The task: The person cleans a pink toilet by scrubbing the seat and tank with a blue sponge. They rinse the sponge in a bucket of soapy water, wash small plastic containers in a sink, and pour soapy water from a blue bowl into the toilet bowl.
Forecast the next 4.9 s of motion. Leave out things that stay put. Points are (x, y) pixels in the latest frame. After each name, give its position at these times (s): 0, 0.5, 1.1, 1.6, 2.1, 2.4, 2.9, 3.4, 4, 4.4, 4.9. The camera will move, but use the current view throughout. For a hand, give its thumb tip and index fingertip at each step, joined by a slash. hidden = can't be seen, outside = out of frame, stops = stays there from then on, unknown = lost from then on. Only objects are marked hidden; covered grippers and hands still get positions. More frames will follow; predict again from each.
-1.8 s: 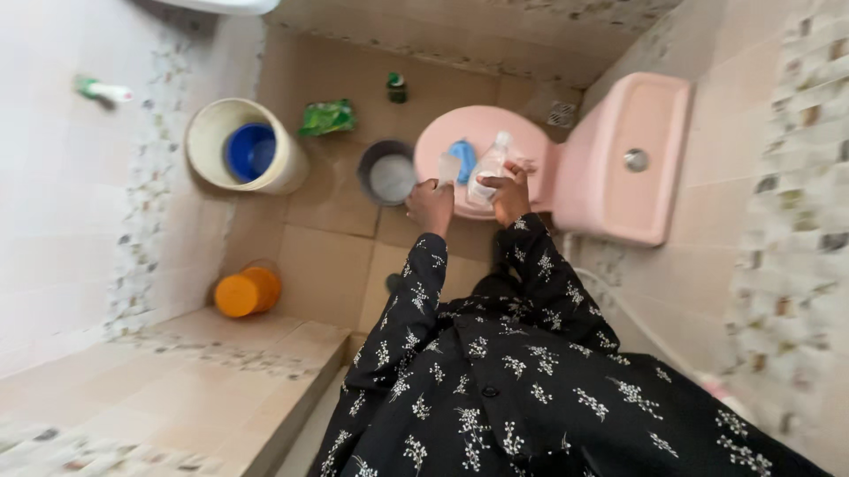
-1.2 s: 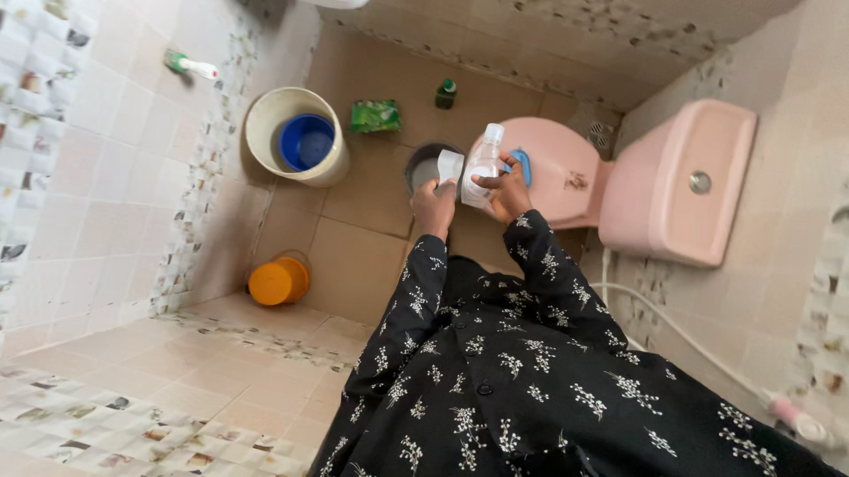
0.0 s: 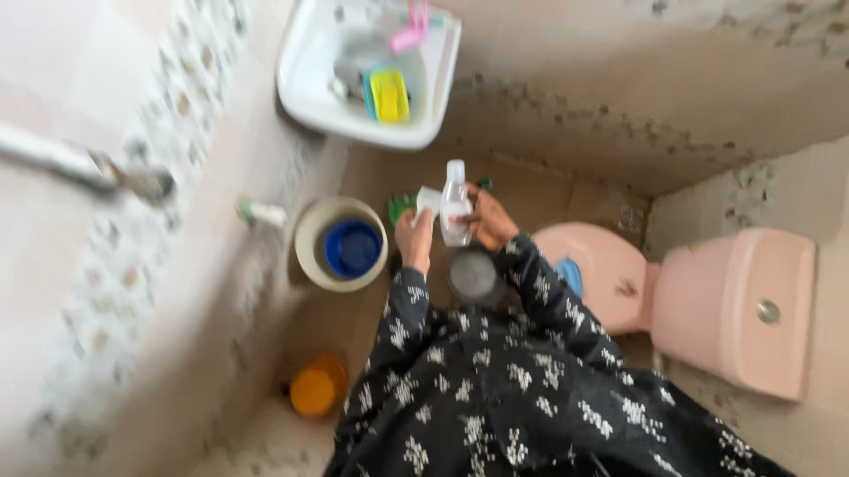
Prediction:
clear plastic bottle: (455, 205) (411, 153) (393, 107) (376, 105) hidden hidden hidden hidden hidden hidden hidden
small white plastic cup: (427, 201) (386, 148) (369, 104) (355, 102) hidden hidden hidden hidden hidden hidden hidden
left hand: (427, 209)/(426, 214) (387, 157)/(390, 163) (372, 110)/(373, 121) (363, 98)/(360, 109) (366, 78)/(336, 74) (435, 140)/(399, 112) (573, 320)/(558, 272) (596, 326)/(591, 281) (544, 290)/(515, 261) (476, 266)/(470, 239) (455, 256)/(454, 232)
right hand: (454, 216)/(453, 188) (409, 160)/(411, 143) (390, 110)/(390, 100) (371, 96)/(378, 95) (388, 85)/(410, 84) (447, 140)/(482, 117) (599, 341)/(649, 336) (624, 343)/(667, 330) (557, 291)/(556, 261) (499, 264)/(489, 240) (479, 224)/(458, 215)

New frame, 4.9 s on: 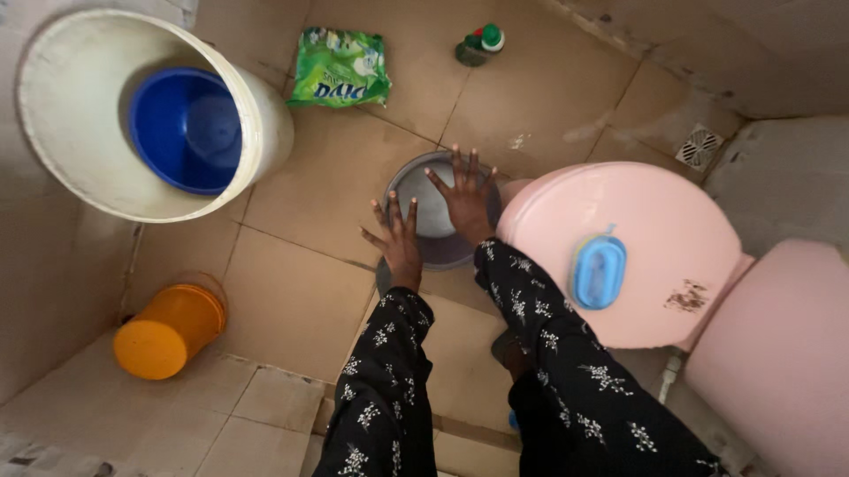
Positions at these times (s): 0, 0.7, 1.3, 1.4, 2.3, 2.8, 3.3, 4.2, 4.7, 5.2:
grey bucket: (439, 209) (404, 214) (570, 300) (634, 324) (744, 371) stops
blue scrubbing sponge: (598, 272) (598, 272) (598, 272) (598, 272) (598, 272) (598, 272) (576, 258) outside outside (786, 450)
left hand: (405, 239)/(413, 198) (366, 201)/(354, 185) (543, 305)/(579, 279) (613, 331)/(660, 304) (656, 387)/(693, 358) (562, 330)/(594, 289) (522, 301)/(552, 258) outside outside (752, 476)/(761, 458)
right hand: (459, 191)/(426, 167) (451, 186)/(440, 167) (692, 317)/(720, 290) (751, 346)/(749, 324) (684, 404)/(724, 370) (557, 351)/(582, 320) (567, 278)/(565, 270) outside outside outside

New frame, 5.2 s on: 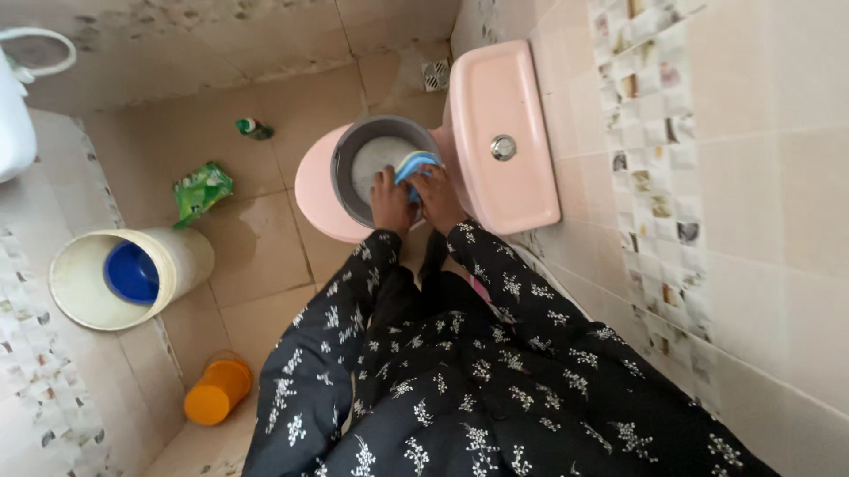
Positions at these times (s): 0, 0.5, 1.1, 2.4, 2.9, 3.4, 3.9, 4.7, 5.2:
blue scrubbing sponge: (417, 171) (385, 157) (379, 146) (464, 100) (468, 112) (484, 84) (485, 72) (468, 46) (470, 58)
left hand: (413, 199)/(406, 187) (384, 181)/(378, 174) (386, 172)/(375, 164) (454, 124)/(451, 98) (455, 135)/(454, 112) (469, 87)/(476, 74) (469, 77)/(484, 65) (449, 67)/(464, 40) (460, 85)/(471, 50)
right hand: (422, 195)/(409, 176) (396, 166)/(384, 139) (394, 163)/(379, 136) (473, 189)/(496, 155) (472, 187)/(494, 156) (473, 183)/(496, 151) (467, 181)/(487, 150) (468, 176)/(492, 146) (468, 172)/(496, 144)

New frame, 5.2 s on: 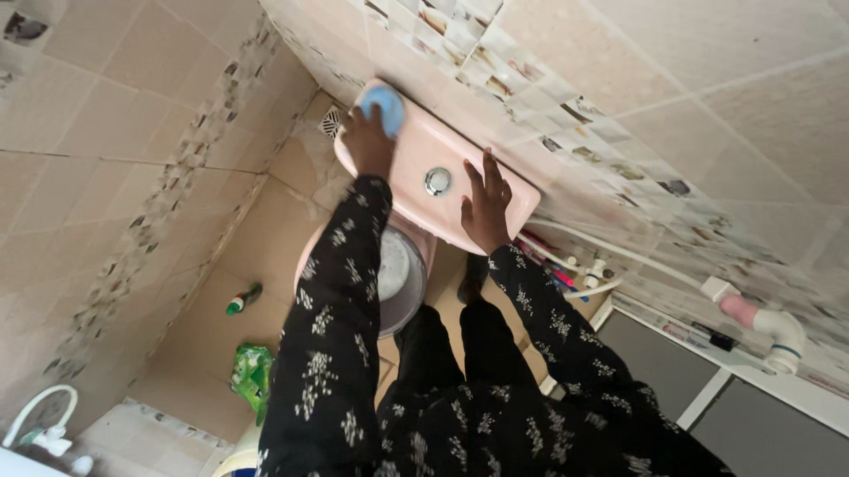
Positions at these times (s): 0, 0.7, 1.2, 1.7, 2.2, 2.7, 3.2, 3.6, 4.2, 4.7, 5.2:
blue scrubbing sponge: (381, 111) (409, 144) (411, 146) (366, 231) (354, 304) (362, 280) (374, 301) (414, 240) (475, 190) (481, 193) (451, 199)
left hand: (392, 137)/(375, 104) (419, 171)/(400, 139) (424, 171)/(406, 146) (388, 251)/(365, 249) (380, 323)/(354, 314) (360, 296)/(356, 292) (375, 319)/(365, 308) (417, 256)/(408, 250) (454, 205)/(459, 196) (463, 196)/(467, 192) (439, 206)/(439, 203)
right hand: (464, 199)/(467, 160) (464, 197)/(461, 157) (458, 201)/(457, 159) (418, 224)/(418, 182) (382, 296)/(354, 291) (369, 286)/(368, 283) (390, 308)/(379, 301) (427, 260)/(418, 249) (465, 213)/(470, 194) (476, 208)/(481, 192) (452, 217)/(449, 200)

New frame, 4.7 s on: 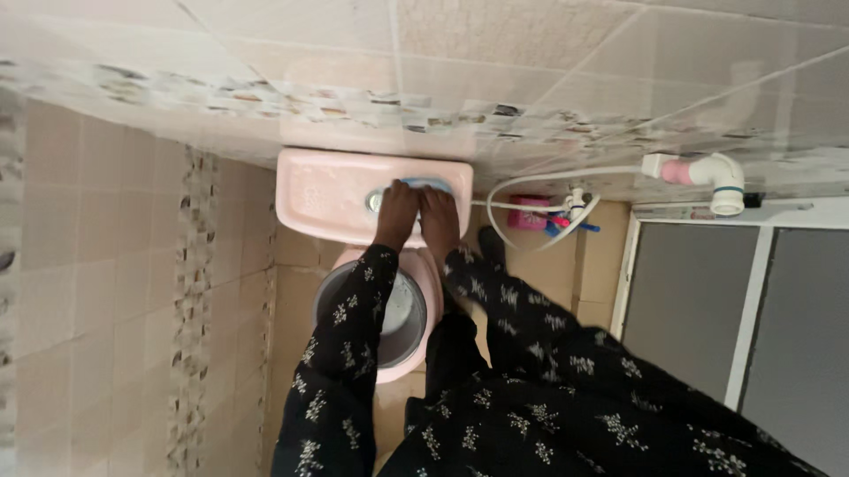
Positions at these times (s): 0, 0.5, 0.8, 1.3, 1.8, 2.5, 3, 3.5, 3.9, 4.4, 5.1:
blue scrubbing sponge: (424, 191) (395, 209) (378, 220) (366, 231) (357, 228) (364, 230) (371, 222) (411, 201) (414, 206) (415, 201) (390, 189)
left hand: (412, 201)/(415, 196) (389, 220)/(389, 217) (370, 230)/(371, 226) (362, 236)/(364, 236) (353, 241)/(354, 238) (365, 236)/(367, 229) (375, 240)/(371, 230) (406, 218)/(404, 213) (411, 224)/(409, 215) (410, 217)/(406, 204) (402, 213)/(385, 195)
right hand: (422, 208)/(418, 191) (400, 225)/(389, 210) (381, 241)/(370, 228) (374, 257)/(357, 241) (364, 251)/(354, 245) (367, 225)/(361, 231) (381, 241)/(374, 239) (421, 225)/(407, 204) (428, 233)/(412, 213) (436, 237)/(417, 213) (402, 207)/(380, 194)

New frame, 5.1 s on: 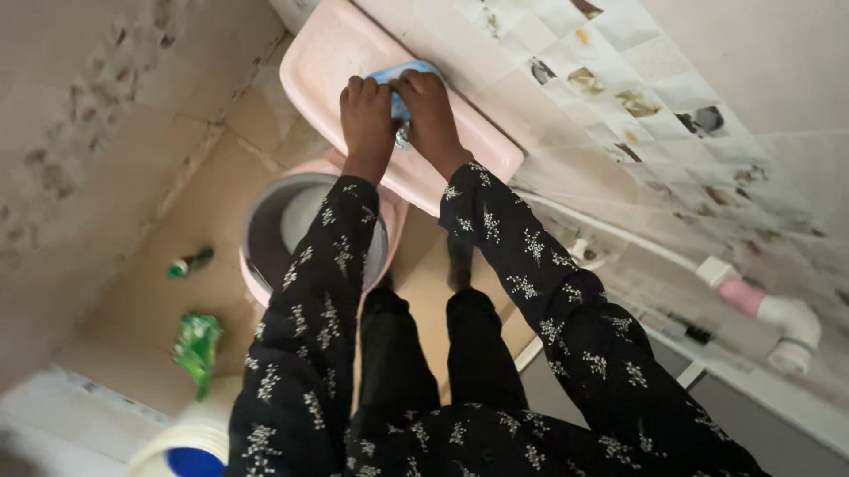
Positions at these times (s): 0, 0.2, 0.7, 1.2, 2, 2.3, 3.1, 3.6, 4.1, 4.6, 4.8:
blue scrubbing sponge: (401, 85) (398, 106) (382, 104) (332, 62) (362, 18) (384, 42) (496, 113) (505, 95) (425, 116) (334, 201) (335, 213)
left hand: (398, 121)/(390, 88) (408, 144)/(391, 120) (389, 123)/(381, 114) (348, 92)/(334, 72) (377, 44)/(362, 29) (396, 63)/(384, 50) (501, 133)/(495, 125) (508, 122)/(498, 105) (434, 143)/(418, 141) (339, 209)/(341, 202) (332, 221)/(329, 221)
right hand: (405, 114)/(390, 83) (415, 139)/(392, 115) (401, 122)/(381, 107) (348, 89)/(330, 63) (389, 39)/(363, 21) (405, 57)/(384, 41) (521, 127)/(498, 116) (523, 118)/(506, 99) (443, 143)/(429, 142) (351, 199)/(345, 195) (364, 187)/(358, 178)

